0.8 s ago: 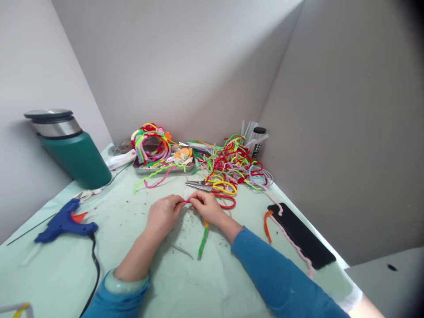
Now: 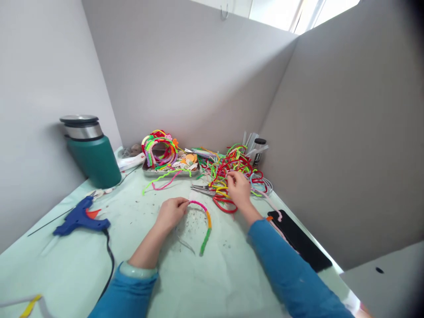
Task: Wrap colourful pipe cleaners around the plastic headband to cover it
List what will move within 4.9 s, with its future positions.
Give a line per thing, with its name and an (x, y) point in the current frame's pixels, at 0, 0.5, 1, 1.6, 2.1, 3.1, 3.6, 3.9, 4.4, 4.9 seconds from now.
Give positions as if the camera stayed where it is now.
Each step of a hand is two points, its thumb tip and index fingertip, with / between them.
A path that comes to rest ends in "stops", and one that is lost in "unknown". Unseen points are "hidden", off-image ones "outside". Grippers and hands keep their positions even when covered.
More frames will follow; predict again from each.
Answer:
plastic headband partly wrapped in green, orange and pink: (197, 203) (201, 210) stops
light purple pipe cleaner: hidden hidden (260, 161) (210, 189) (206, 192) (200, 188) (200, 189) (196, 189) stops
left hand: (189, 202)/(190, 206) (192, 208)/(194, 211) (190, 206)/(192, 206) (193, 194)/(195, 194) (185, 191)/(188, 191) (175, 187)/(178, 185) (175, 188)/(178, 187) (170, 187)/(171, 189) (165, 186)/(168, 185) (162, 187)/(165, 184)
right hand: (230, 177)/(226, 175) (245, 164)/(245, 167) (256, 140)/(254, 145) (199, 197)/(196, 196) (212, 190)/(209, 188) (204, 182)/(197, 190) (210, 184)/(206, 187) (210, 185)/(206, 190) (211, 184)/(208, 185) (220, 181)/(219, 182)

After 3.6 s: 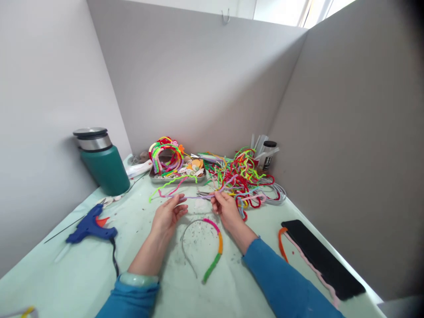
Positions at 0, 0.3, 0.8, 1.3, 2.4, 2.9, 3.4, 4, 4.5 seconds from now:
light purple pipe cleaner: (206, 197) (202, 197) (200, 196) (201, 194) (212, 197) (199, 211) (198, 196) (184, 192) (179, 188)
left hand: (180, 196)/(183, 195) (175, 195)/(176, 197) (170, 194)/(174, 193) (167, 195)/(170, 192) (180, 199)/(182, 199) (174, 197)/(176, 193) (162, 194)/(165, 191) (152, 188)/(154, 184) (190, 201)/(191, 201)
right hand: (216, 192)/(212, 195) (216, 193)/(212, 198) (217, 192)/(214, 193) (227, 188)/(226, 189) (235, 187)/(231, 188) (225, 190)/(222, 193) (231, 189)/(228, 189) (223, 190)/(219, 188) (208, 221)/(207, 219)

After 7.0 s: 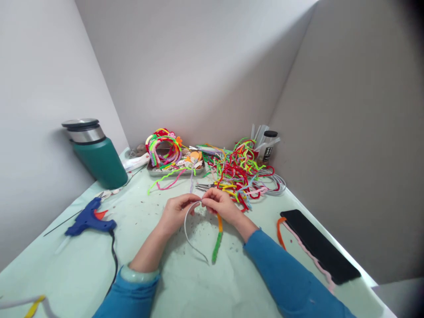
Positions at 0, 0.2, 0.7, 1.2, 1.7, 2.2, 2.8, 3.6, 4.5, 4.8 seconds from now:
right hand: (204, 201)/(205, 201) (206, 199)/(205, 201) (205, 202)/(206, 204) (205, 202)/(205, 204) (204, 203)/(204, 202) (202, 199)/(202, 200) (204, 200)/(203, 200) (204, 201)/(200, 201) (201, 206)/(199, 208) (202, 206)/(199, 208)

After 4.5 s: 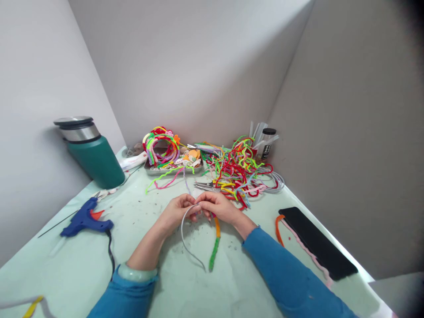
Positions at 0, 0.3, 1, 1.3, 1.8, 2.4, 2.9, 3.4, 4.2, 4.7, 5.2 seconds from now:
light purple pipe cleaner: (185, 179) (184, 180) (191, 178) (186, 180) (182, 181) (177, 185) (177, 214) (169, 234) (163, 194) stops
left hand: (202, 206)/(196, 206) (200, 206)/(196, 204) (199, 206)/(196, 198) (199, 208)/(198, 202) (194, 207)/(199, 204) (197, 203)/(199, 203) (192, 192)/(197, 192) (199, 203)/(195, 200) (197, 199)/(198, 203) (197, 200)/(197, 204) (196, 199)/(195, 206)
right hand: (199, 205)/(197, 206) (200, 205)/(197, 207) (202, 198)/(201, 199) (201, 199)/(200, 200) (201, 199)/(199, 202) (199, 201)/(198, 205) (200, 202)/(199, 205) (201, 202)/(198, 204) (200, 198)/(198, 197) (198, 200)/(199, 200) (198, 199)/(200, 206)

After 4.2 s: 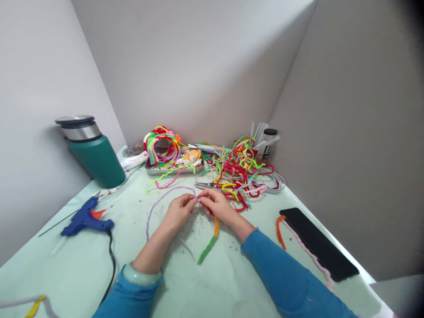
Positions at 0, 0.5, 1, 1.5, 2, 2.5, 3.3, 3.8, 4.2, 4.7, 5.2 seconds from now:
light purple pipe cleaner: (164, 194) (164, 193) (162, 192) (162, 189) (163, 189) (162, 189) (164, 191) (168, 175) (168, 179) (174, 174) (184, 176)
right hand: (201, 199)/(199, 198) (199, 201)/(200, 200) (199, 200)/(201, 206) (199, 202)/(200, 208) (198, 203)/(201, 207) (200, 204)/(200, 208) (198, 204)/(197, 207) (196, 206)/(197, 210) (197, 206)/(198, 211) (199, 204)/(199, 209) (200, 203)/(202, 210)

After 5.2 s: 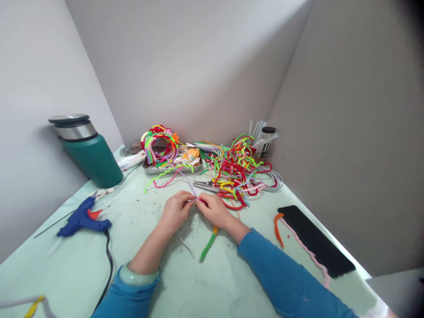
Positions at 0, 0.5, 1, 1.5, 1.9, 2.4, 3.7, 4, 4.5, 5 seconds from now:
light purple pipe cleaner: (182, 175) (182, 177) (182, 178) (181, 179) (174, 187) (171, 187) (186, 184) (188, 184) (181, 223) (166, 210)
left hand: (193, 201)/(198, 200) (194, 201)/(196, 201) (195, 201)/(197, 205) (194, 206)/(197, 204) (197, 207)/(196, 207) (197, 207)/(193, 204) (193, 202)/(193, 205) (196, 201)/(195, 205) (187, 190)/(194, 206) (195, 200)/(195, 207)
right hand: (198, 202)/(200, 209) (199, 201)/(200, 206) (198, 201)/(195, 201) (199, 200)/(196, 202) (198, 201)/(196, 203) (199, 201)/(196, 203) (198, 203)/(196, 206) stops

